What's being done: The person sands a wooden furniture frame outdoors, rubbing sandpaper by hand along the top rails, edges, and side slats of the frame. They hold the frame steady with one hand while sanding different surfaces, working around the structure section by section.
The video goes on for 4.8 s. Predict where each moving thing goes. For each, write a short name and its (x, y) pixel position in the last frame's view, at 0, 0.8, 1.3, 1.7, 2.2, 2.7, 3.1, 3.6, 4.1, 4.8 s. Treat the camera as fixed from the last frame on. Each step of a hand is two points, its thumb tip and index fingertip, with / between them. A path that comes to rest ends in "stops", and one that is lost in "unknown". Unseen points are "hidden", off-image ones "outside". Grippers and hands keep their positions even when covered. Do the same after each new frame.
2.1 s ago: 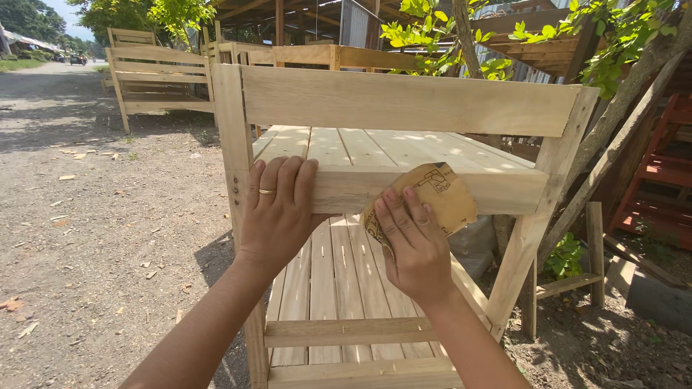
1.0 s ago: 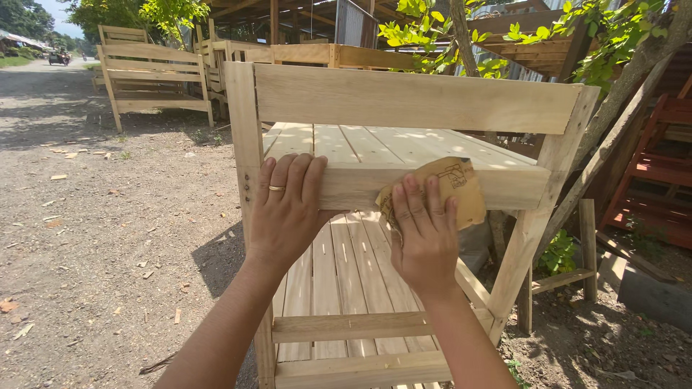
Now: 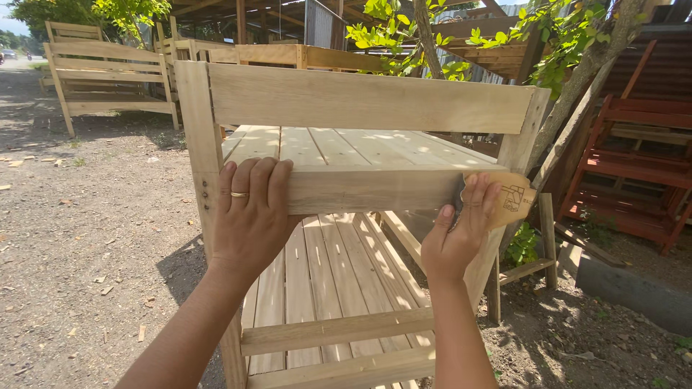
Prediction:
tan and black sandpaper sheet: (501, 198) (369, 177) (385, 161) (375, 166) (407, 197) (499, 190) (521, 189) (517, 191) (530, 175) (535, 188)
left hand: (306, 214)/(283, 163) (305, 213)/(282, 163) (311, 211)/(284, 162) (304, 208)/(283, 161) (347, 200)/(349, 153) (419, 209)/(410, 160) (421, 210)/(409, 159) stops
right hand: (449, 194)/(476, 164) (330, 221)/(323, 186) (349, 181)/(348, 172) (349, 187)/(349, 176) (364, 219)/(374, 180) (432, 204)/(455, 170) (458, 194)/(490, 168) (471, 204)/(492, 169) (481, 205)/(500, 172) (494, 212)/(507, 177)

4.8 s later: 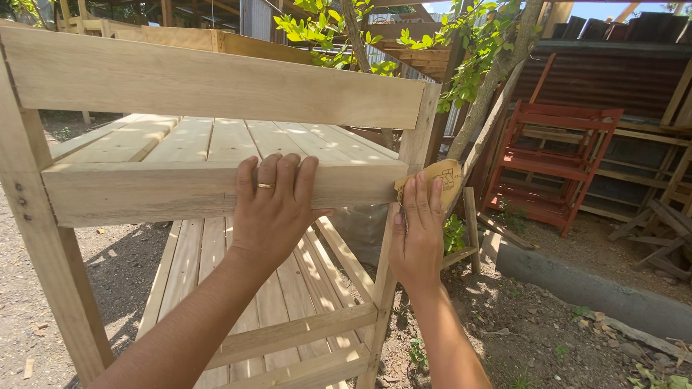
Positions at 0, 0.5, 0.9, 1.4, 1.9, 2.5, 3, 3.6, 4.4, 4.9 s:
tan and black sandpaper sheet: (435, 184) (438, 170) (350, 180) (128, 178) (169, 166) (127, 234) (108, 241) (122, 247) (117, 258) (117, 252)
left hand: (329, 211)/(307, 157) (333, 206)/(309, 158) (293, 201)/(294, 154) (117, 221)/(104, 198) (6, 222)/(126, 224) (61, 277)/(103, 285) (69, 284)/(77, 266) (73, 282)/(81, 270) (62, 269)/(80, 252) (58, 267)/(90, 242)
right hand: (400, 208)/(411, 174) (408, 199)/(416, 164) (302, 205)/(319, 163) (64, 228)/(41, 164) (118, 215)/(96, 159) (107, 251)/(106, 230) (71, 257)/(105, 218) (95, 255)/(103, 215) (91, 317)/(125, 242) (100, 312)/(128, 239)

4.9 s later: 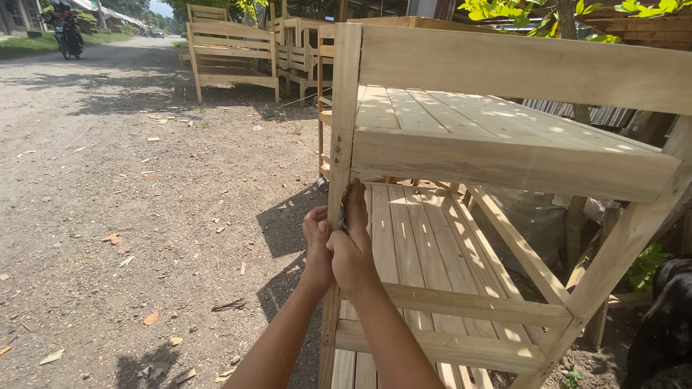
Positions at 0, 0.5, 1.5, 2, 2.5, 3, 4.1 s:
tan and black sandpaper sheet: (346, 203) (352, 258) (304, 166) (325, 268) (318, 237) (324, 265) (318, 265)
left hand: (324, 205)/(330, 192) (327, 204)/(331, 190) (289, 167)/(277, 163) (345, 273)/(324, 244) (349, 253)/(315, 217) (347, 276)/(325, 235) (338, 285)/(342, 237)
right hand: (333, 246)/(351, 195) (326, 261)/(345, 208) (355, 246)/(357, 233) (355, 249)/(353, 234) (353, 247)/(370, 208) (354, 249)/(361, 209) (353, 253)/(373, 208)

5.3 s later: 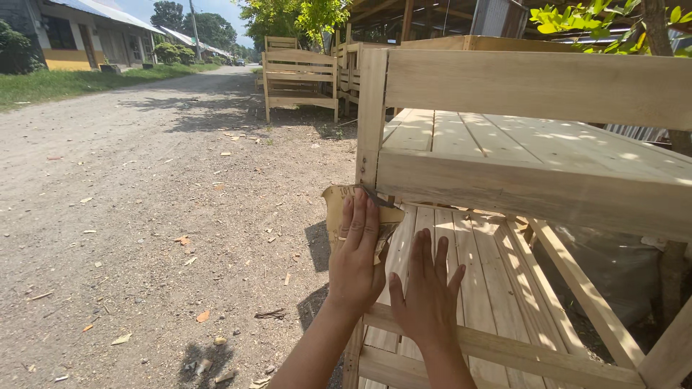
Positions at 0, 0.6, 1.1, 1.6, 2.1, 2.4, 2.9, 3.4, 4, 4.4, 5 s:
tan and black sandpaper sheet: (357, 218) (344, 322) (351, 290) (354, 279) (361, 243) (354, 281) (358, 258) (347, 244) (354, 232) (350, 209) (357, 225)
left hand: (367, 252)/(369, 198) (360, 340)/(368, 294) (363, 305)/(378, 263) (366, 300)/(380, 258) (361, 276)/(375, 235) (360, 300)/(369, 259) (359, 272)/(346, 240) (347, 219)/(372, 237) (344, 204)/(367, 216) (345, 185)/(366, 205) (347, 199)/(380, 208)
right hand: (394, 274)/(422, 233) (413, 276)/(435, 232) (415, 278)/(439, 233) (417, 282)/(441, 236) (414, 282)/(436, 235) (409, 283)/(430, 234) (406, 283)/(427, 233) (412, 284)/(425, 234) (417, 283)/(429, 231) stops

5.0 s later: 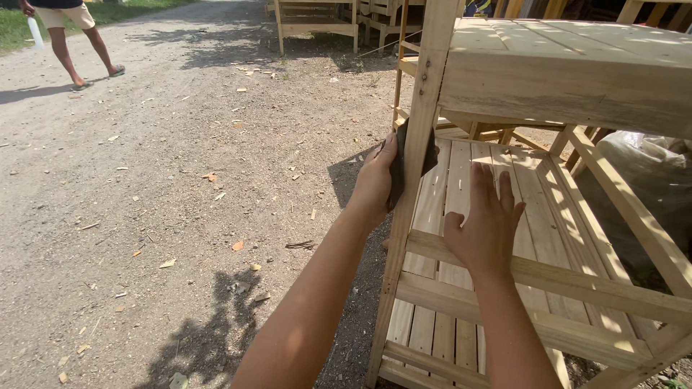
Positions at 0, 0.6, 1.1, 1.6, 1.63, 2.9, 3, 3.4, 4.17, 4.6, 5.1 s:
tan and black sandpaper sheet: (402, 158) (396, 191) (502, 255) (482, 263) (459, 256) (490, 276) (631, 314) (499, 285) (594, 321) (690, 353) (623, 327)
left hand: (393, 129)/(427, 139) (393, 164)/(414, 176) (481, 247)/(475, 244) (404, 206)/(414, 205) (406, 207)/(415, 206) (406, 217)/(408, 231) (405, 217)/(404, 235) (400, 219)/(402, 234) (396, 221)/(402, 232) (397, 221)/(398, 236) (397, 220)/(397, 237)
right hand: (461, 217)/(477, 165) (459, 212)/(471, 164) (484, 279)/(492, 212) (438, 271)/(451, 236) (429, 270)/(441, 236) (463, 294)/(451, 246) (574, 316)/(556, 264) (473, 307)/(460, 264) (539, 308)/(536, 264) (631, 346)/(617, 291) (581, 332)/(573, 282)

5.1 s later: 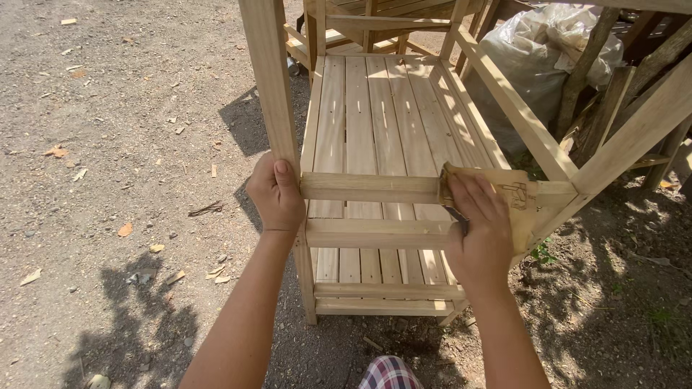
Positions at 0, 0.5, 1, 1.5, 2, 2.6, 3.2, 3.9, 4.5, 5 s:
tan and black sandpaper sheet: (494, 203) (469, 197) (402, 195) (556, 199) (554, 205) (540, 197) (552, 209) (535, 203) (463, 204) (552, 217)
left hand: (281, 151)/(290, 170) (279, 150)/(289, 171) (278, 147)/(289, 165) (464, 221)/(463, 175) (442, 207)/(442, 203) (441, 208)/(440, 203) (441, 209)/(440, 204) (438, 204)/(439, 202) (343, 189)/(341, 188) (342, 200)/(341, 199)
right hand: (465, 217)/(456, 175) (443, 214)/(430, 177) (369, 215)/(369, 179) (511, 214)/(505, 175) (525, 216)/(524, 176) (518, 213)/(516, 180) (522, 221)/(529, 186) (502, 211)/(507, 180) (456, 214)/(454, 174) (509, 216)/(506, 176)

